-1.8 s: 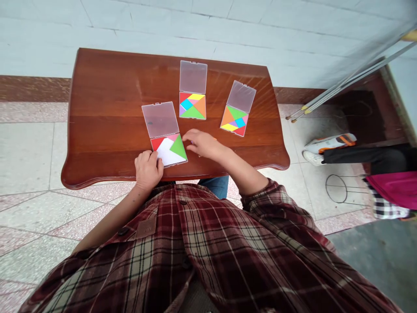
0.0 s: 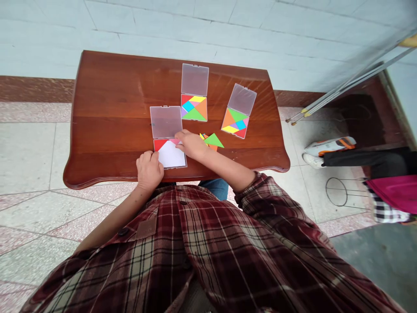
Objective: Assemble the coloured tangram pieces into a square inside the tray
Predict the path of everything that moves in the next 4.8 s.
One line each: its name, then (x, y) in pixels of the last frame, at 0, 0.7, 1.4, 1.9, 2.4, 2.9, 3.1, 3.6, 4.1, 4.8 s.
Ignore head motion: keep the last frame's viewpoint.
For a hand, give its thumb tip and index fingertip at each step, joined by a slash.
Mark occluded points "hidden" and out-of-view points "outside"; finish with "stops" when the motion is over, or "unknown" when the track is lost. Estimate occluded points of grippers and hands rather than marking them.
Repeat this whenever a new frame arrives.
small pink triangle: (175, 142) (174, 140) (213, 141) stops
red triangle: (158, 144) (158, 144) (158, 144) (158, 144) (157, 145) (161, 147) (161, 157) (163, 162) (160, 167) (159, 164)
left hand: (158, 162)/(159, 154) (158, 163)/(159, 154) (156, 161)/(155, 152) (156, 163)/(155, 153) (155, 163)/(152, 155) (155, 164)/(153, 155) (155, 163)/(153, 154) (151, 166)/(154, 155) (156, 174)/(158, 157) (154, 172)/(158, 159)
right hand: (178, 145)/(176, 140) (177, 139)/(174, 140) (215, 141)/(212, 140) (200, 149)/(196, 148) (158, 149)/(156, 143) (161, 156)/(158, 148) (163, 163)/(159, 156) (167, 160)/(158, 161) (162, 168)/(157, 169) (186, 154)/(180, 153)

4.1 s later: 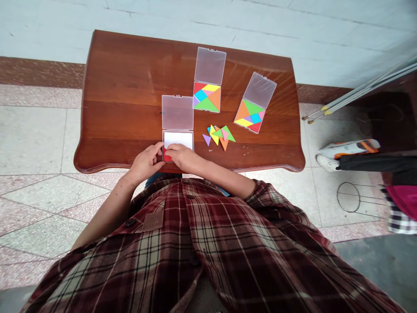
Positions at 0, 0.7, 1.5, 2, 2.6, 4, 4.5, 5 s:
large orange triangle: (224, 144) (224, 144) (224, 144) (224, 144) (224, 144) (224, 144) (223, 132) (223, 136)
large green triangle: (227, 133) (227, 133) (223, 128) (225, 125) (227, 122) (237, 129) (242, 127) (242, 127)
left hand: (162, 163)/(165, 146) (160, 161)/(165, 149) (162, 159)/(163, 151) (162, 157)/(164, 150) stops
right hand: (169, 158)/(164, 159) (194, 145)/(188, 143) (224, 135)/(224, 125) unknown

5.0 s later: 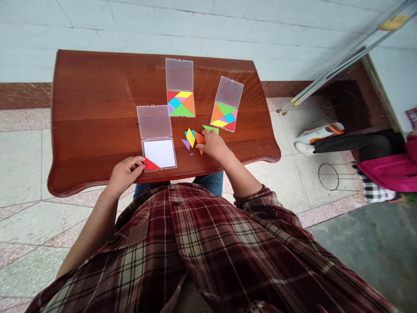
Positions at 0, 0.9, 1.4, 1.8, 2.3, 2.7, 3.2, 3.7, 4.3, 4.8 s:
large orange triangle: (200, 141) (211, 133) (182, 137) (158, 146) (159, 148) (160, 145) stops
left hand: (144, 166)/(146, 162) (142, 166)/(145, 162) (139, 164)/(140, 160) (145, 153)/(147, 151) (156, 156)/(154, 151) (160, 153)/(155, 149) (164, 151)/(161, 142) (162, 151)/(160, 148) (151, 151)/(153, 147) (155, 150)/(157, 149)
right hand: (197, 147)/(202, 136) (212, 140)/(211, 134) (186, 139)/(183, 133) (167, 145)/(163, 142) (173, 146)/(166, 138) (183, 148)/(178, 143) (184, 155)/(179, 154) (183, 157)/(179, 157) (198, 151)/(194, 150) (206, 148)/(203, 146)

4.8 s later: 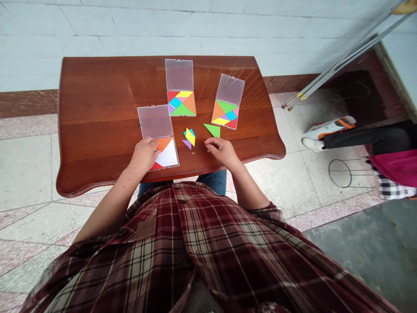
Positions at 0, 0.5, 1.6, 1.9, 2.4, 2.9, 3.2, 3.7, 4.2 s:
large green triangle: (214, 130) (214, 130) (211, 127) (212, 126) (201, 131) (172, 153) stops
left hand: (157, 151)/(159, 149) (138, 150)/(140, 150) (139, 151)/(142, 151) stops
right hand: (207, 147)/(204, 145) (220, 137)/(218, 134) (211, 134)/(213, 130) (213, 133)/(217, 128) (205, 138)/(202, 136) (175, 156)/(175, 148) (176, 156)/(173, 148) (179, 156)/(175, 155) (171, 159)/(167, 154)

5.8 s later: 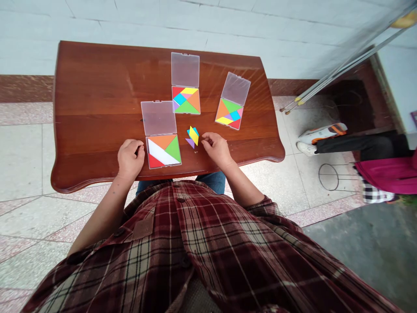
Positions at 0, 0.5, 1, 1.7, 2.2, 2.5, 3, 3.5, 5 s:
yellow parallelogram: (194, 136) (194, 136) (194, 136) (191, 134) (192, 133) (173, 136) (152, 146) (153, 150) hidden
right hand: (205, 142)/(201, 139) (226, 134)/(223, 130) (212, 139)/(210, 135) (197, 138)/(196, 132) (195, 137)/(195, 133) (176, 144)/(176, 138) (153, 150)/(154, 142) (162, 147)/(160, 147) unknown

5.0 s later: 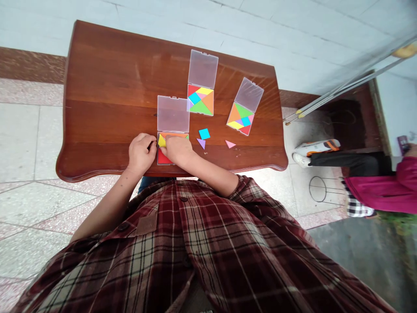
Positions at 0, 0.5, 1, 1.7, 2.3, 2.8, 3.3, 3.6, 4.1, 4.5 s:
blue square: (204, 134) (204, 134) (204, 134) (204, 134) (204, 134) (204, 134) (204, 134) (204, 134) (202, 131) (192, 136)
left hand: (153, 144)/(157, 144) (154, 144)/(158, 144) (154, 144)/(158, 144) (154, 144)/(157, 145) (154, 144)/(158, 145) (154, 144)/(160, 139) (161, 149)/(164, 144) (163, 149)/(162, 144) (168, 156)/(164, 137) (167, 157)/(165, 134)

